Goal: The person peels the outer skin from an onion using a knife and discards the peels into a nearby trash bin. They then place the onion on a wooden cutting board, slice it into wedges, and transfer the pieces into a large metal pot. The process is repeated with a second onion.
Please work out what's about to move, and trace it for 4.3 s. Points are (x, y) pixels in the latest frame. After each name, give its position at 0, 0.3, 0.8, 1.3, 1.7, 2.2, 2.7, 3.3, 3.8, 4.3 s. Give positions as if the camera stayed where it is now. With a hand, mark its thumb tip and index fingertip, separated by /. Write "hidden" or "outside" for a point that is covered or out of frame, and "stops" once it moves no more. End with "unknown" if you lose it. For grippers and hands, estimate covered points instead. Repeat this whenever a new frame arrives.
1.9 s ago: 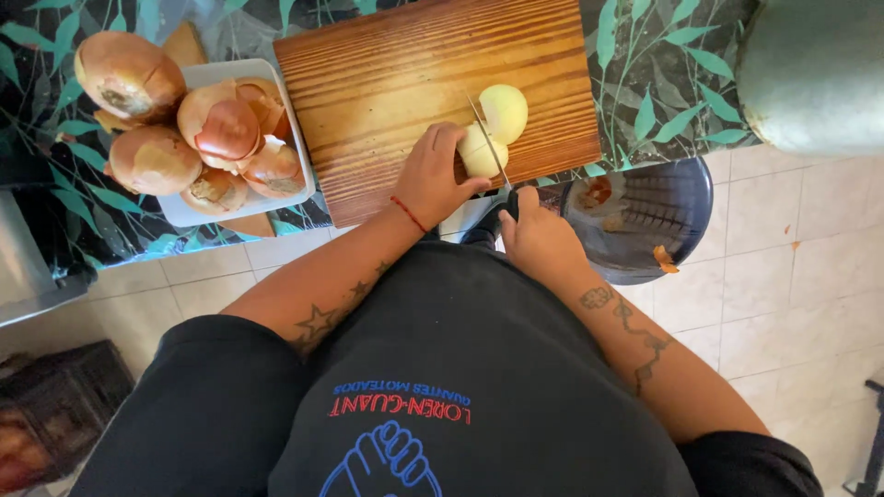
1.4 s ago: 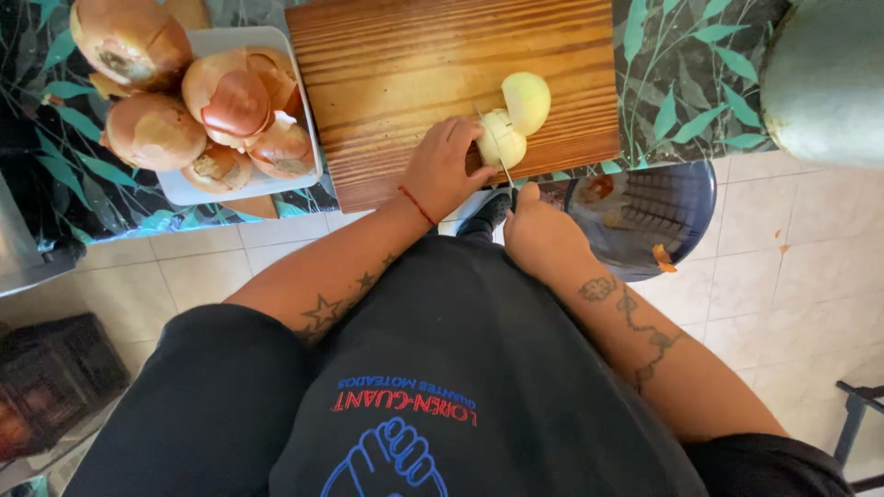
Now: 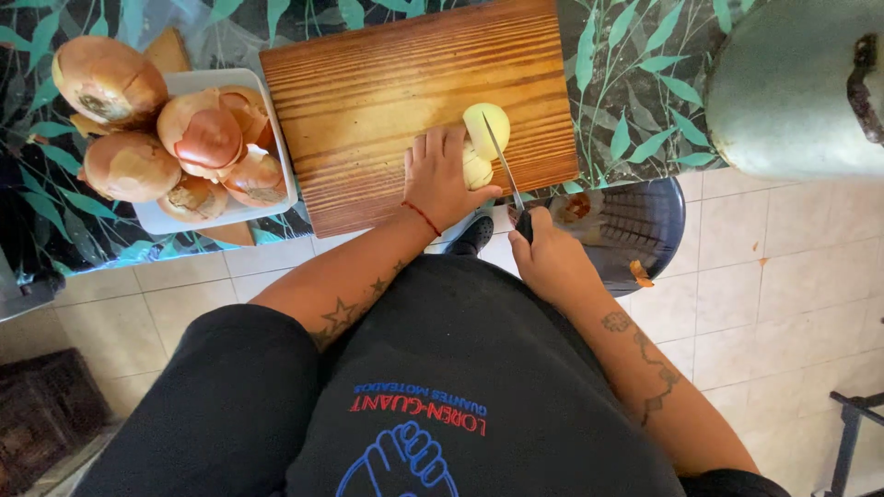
black-handled knife: (510, 179) (520, 175) (587, 219) (680, 292) (737, 310) (745, 284) (729, 257) (670, 260) (536, 218) (502, 208)
peeled onion half: (472, 166) (465, 163) (448, 99) outside outside outside outside hidden hidden hidden
peeled onion half: (486, 128) (486, 128) (486, 128) (486, 128) (486, 128) (486, 128) (486, 128) (486, 140) (499, 163) (502, 166)
large metal pot: (804, 86) (804, 86) (804, 86) (804, 86) (804, 86) (804, 86) (806, 68) (778, 151) stops
left hand: (499, 200)/(462, 133) (489, 186)/(457, 135) (484, 110)/(442, 81) outside outside/(881, 86) (868, 179)/outside (794, 161)/(834, 131) (484, 167)/(476, 114) (480, 181)/(510, 153) (477, 180)/(515, 157)
right hand: (512, 236)/(529, 228) (522, 234)/(538, 228) (580, 259)/(592, 265) (666, 335)/(670, 332) (728, 349)/(720, 346) (741, 322)/(730, 324) (731, 298)/(724, 290) (674, 303)/(675, 291) (552, 262)/(564, 254) (506, 233)/(519, 225)

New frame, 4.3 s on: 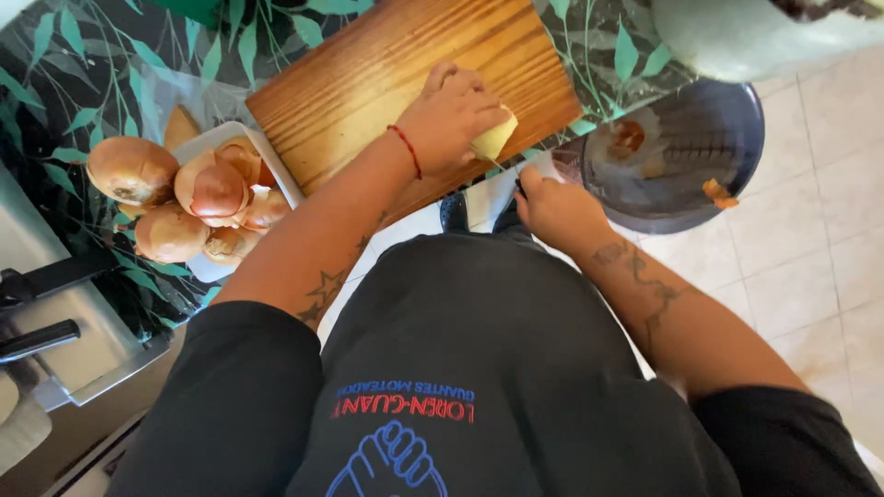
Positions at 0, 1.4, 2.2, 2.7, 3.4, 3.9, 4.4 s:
black-handled knife: (508, 177) (517, 162) (524, 154) (526, 150) (559, 141) (517, 136) (515, 136)
peeled onion half: (493, 134) (496, 145) (492, 142) (490, 143) (490, 119) (496, 113) (497, 113)
left hand: (473, 156)/(504, 120) (477, 157)/(498, 124) (476, 134)/(502, 120) (476, 143)/(513, 125) (499, 147)/(485, 90) (510, 143)/(481, 95) (506, 142)/(479, 96)
right hand: (518, 201)/(531, 188) (524, 187)/(539, 184) (525, 179)/(543, 173) (526, 173)/(542, 170) (566, 195)/(587, 192) (523, 180)/(543, 179) (521, 181)/(540, 172)

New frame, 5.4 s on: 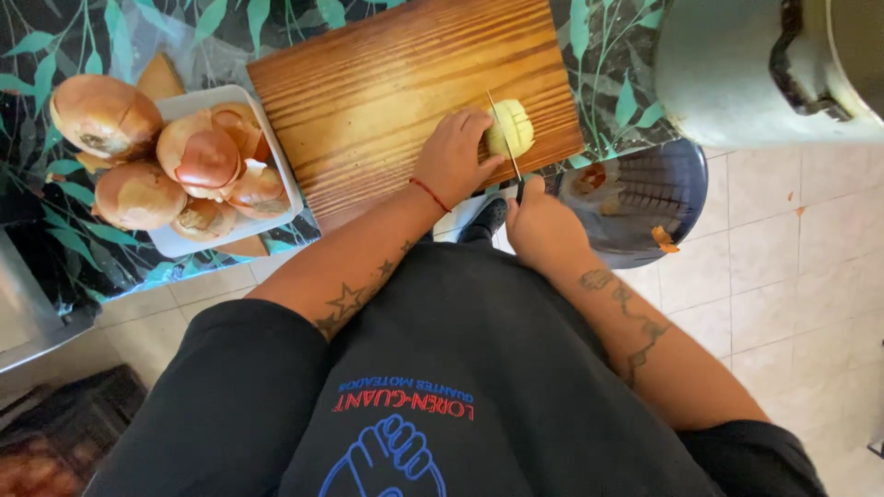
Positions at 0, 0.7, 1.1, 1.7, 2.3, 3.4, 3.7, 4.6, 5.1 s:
black-handled knife: (512, 157) (508, 165) (533, 152) (640, 231) (705, 262) (611, 228) (596, 222) (801, 293) (871, 299)
peeled onion half: (508, 130) (507, 128) (512, 130) (531, 70) hidden hidden hidden hidden hidden
large brown onion: (106, 117) (106, 117) (106, 117) (106, 117) (106, 117) (106, 117) (100, 108) (647, 209) (773, 266)
left hand: (503, 161)/(488, 124) (500, 162)/(489, 126) (538, 174)/(493, 93) (555, 70)/(531, 88) (847, 96)/(815, 20) (250, 203)/(216, 193) (151, 126)/(33, 112) (700, 203)/(702, 195) (815, 274)/(788, 234)
right hand: (511, 203)/(530, 204) (503, 204)/(521, 201) (528, 198)/(547, 197) (632, 277)/(642, 282) (700, 303)/(698, 305) (629, 228)/(623, 225) (627, 284)/(624, 279) (750, 327)/(748, 319) (832, 317)/(840, 289)

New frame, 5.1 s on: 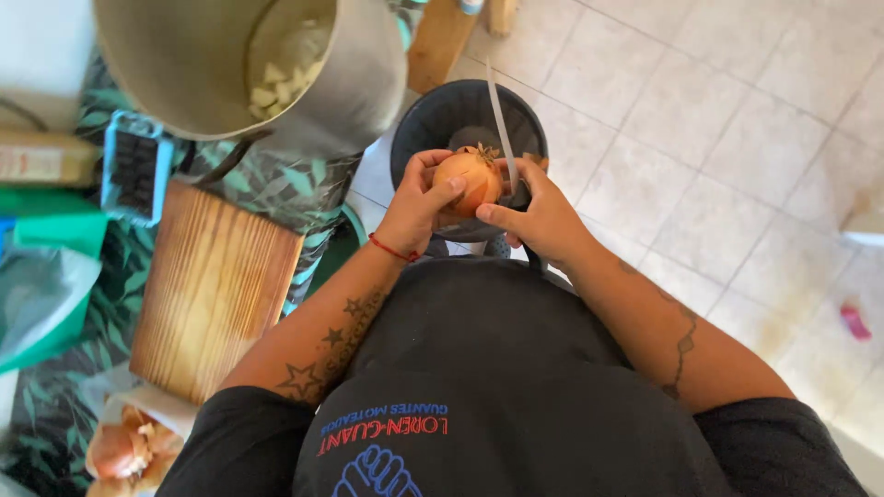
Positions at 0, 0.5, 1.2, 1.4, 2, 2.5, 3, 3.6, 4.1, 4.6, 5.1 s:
black-handled knife: (508, 155) (508, 143) (511, 162) (501, 159) (499, 179) (512, 179) (513, 162) (521, 182) (520, 174) (522, 160) (529, 152)
large brown onion: (467, 182) (473, 171) (484, 185) (475, 193) (470, 210) (482, 203) (480, 201) (490, 202) (491, 202) (490, 197) (469, 185)
left hand: (461, 177)/(446, 154) (469, 153)/(457, 140) (463, 156)/(463, 161) (480, 184)/(469, 160) (471, 172)/(475, 172) (467, 164)/(453, 157) (496, 172)/(496, 174) (497, 165)/(491, 165) (467, 184)/(459, 172) (487, 184)/(488, 172) (469, 169)/(486, 154)
right hand: (477, 209)/(497, 164) (481, 170)/(492, 155) (495, 174)/(494, 168) (476, 191)/(485, 169) (477, 198)/(483, 183) (494, 198)/(493, 186) (484, 199)/(501, 173) (497, 193)/(505, 180) (486, 202)/(504, 177) (484, 197)/(507, 169) (510, 187)/(521, 181)

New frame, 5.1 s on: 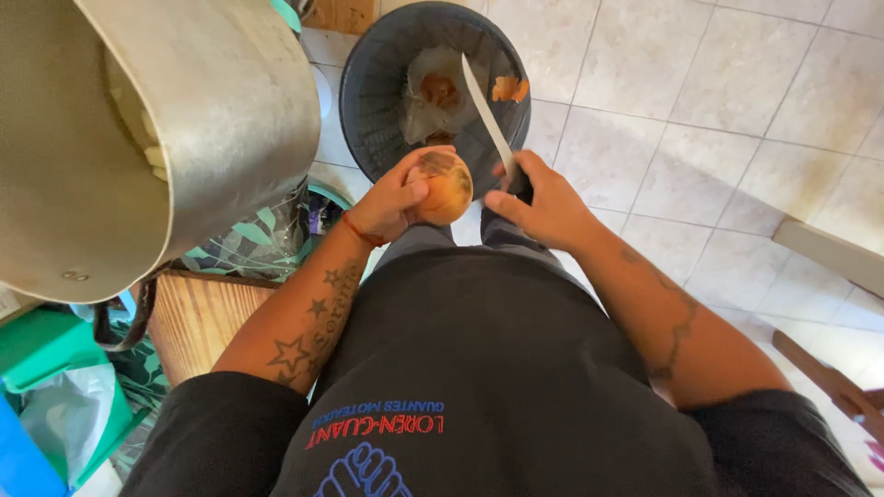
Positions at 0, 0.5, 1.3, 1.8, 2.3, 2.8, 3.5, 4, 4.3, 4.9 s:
black-handled knife: (499, 138) (466, 175) (460, 183) (461, 192) (453, 207) (441, 200) (424, 180) (423, 170) (427, 162) (394, 183)
large brown onion: (439, 188) (445, 216) (454, 240) (452, 224) (437, 202) (427, 199) (415, 191) (419, 192) (419, 191) (404, 193)
left hand: (431, 190)/(446, 148) (431, 251)/(447, 165) (437, 264)/(459, 210) (448, 261)/(455, 174) (462, 245)/(405, 142) (440, 242)/(411, 152) (449, 220)/(387, 160) (455, 221)/(395, 159) (459, 215)/(398, 170) (438, 222)/(386, 184)
right hand: (487, 196)/(499, 173) (454, 274)/(491, 199) (455, 297)/(500, 220) (463, 271)/(491, 228) (464, 245)/(480, 240) (461, 219)/(486, 242) (451, 195)/(465, 228) (447, 181)/(466, 226) (448, 179)/(477, 210) (418, 197)/(458, 214)

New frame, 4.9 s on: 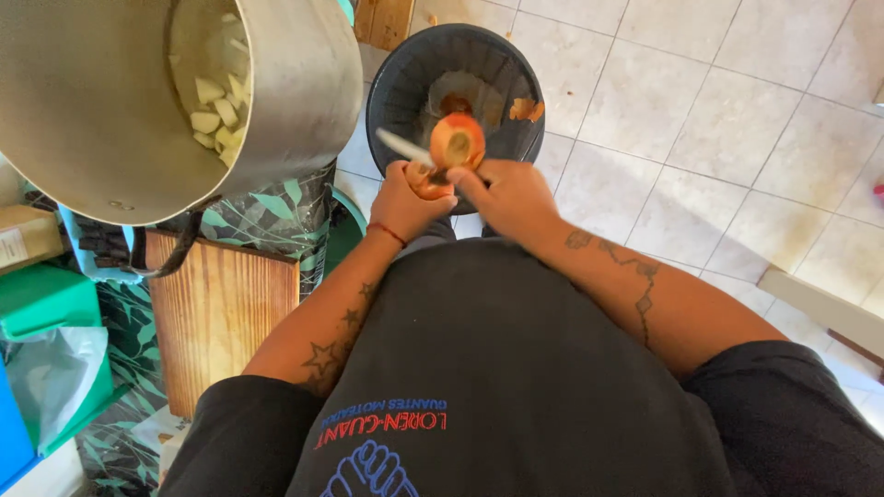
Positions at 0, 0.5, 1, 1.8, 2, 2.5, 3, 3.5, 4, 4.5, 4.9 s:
black-handled knife: (428, 159) (492, 153) (495, 161) (440, 176) (432, 194) (436, 205) (443, 207) (451, 192) (438, 179) (418, 155) (415, 154)
large brown onion: (430, 178) (406, 193) (392, 185) (428, 218) (424, 238) (428, 249) (429, 229) (432, 191) (429, 175) (425, 175) (422, 188)
left hand: (459, 207)/(413, 170) (401, 213)/(407, 168) (366, 174)/(398, 165) (432, 272)/(427, 174) (422, 286)/(431, 183) (424, 305)/(443, 197) (429, 287)/(440, 177) (449, 242)/(422, 140) (454, 208)/(401, 130) (449, 204)/(392, 143) (439, 211)/(410, 163)
right hand: (451, 173)/(482, 197) (497, 167)/(516, 179) (504, 177)/(507, 172) (447, 268)/(469, 183) (452, 286)/(466, 194) (462, 298)/(476, 210) (455, 279)/(488, 218) (455, 225)/(491, 221) (450, 194)/(483, 214) (435, 167)/(471, 198) (439, 166)/(480, 192)

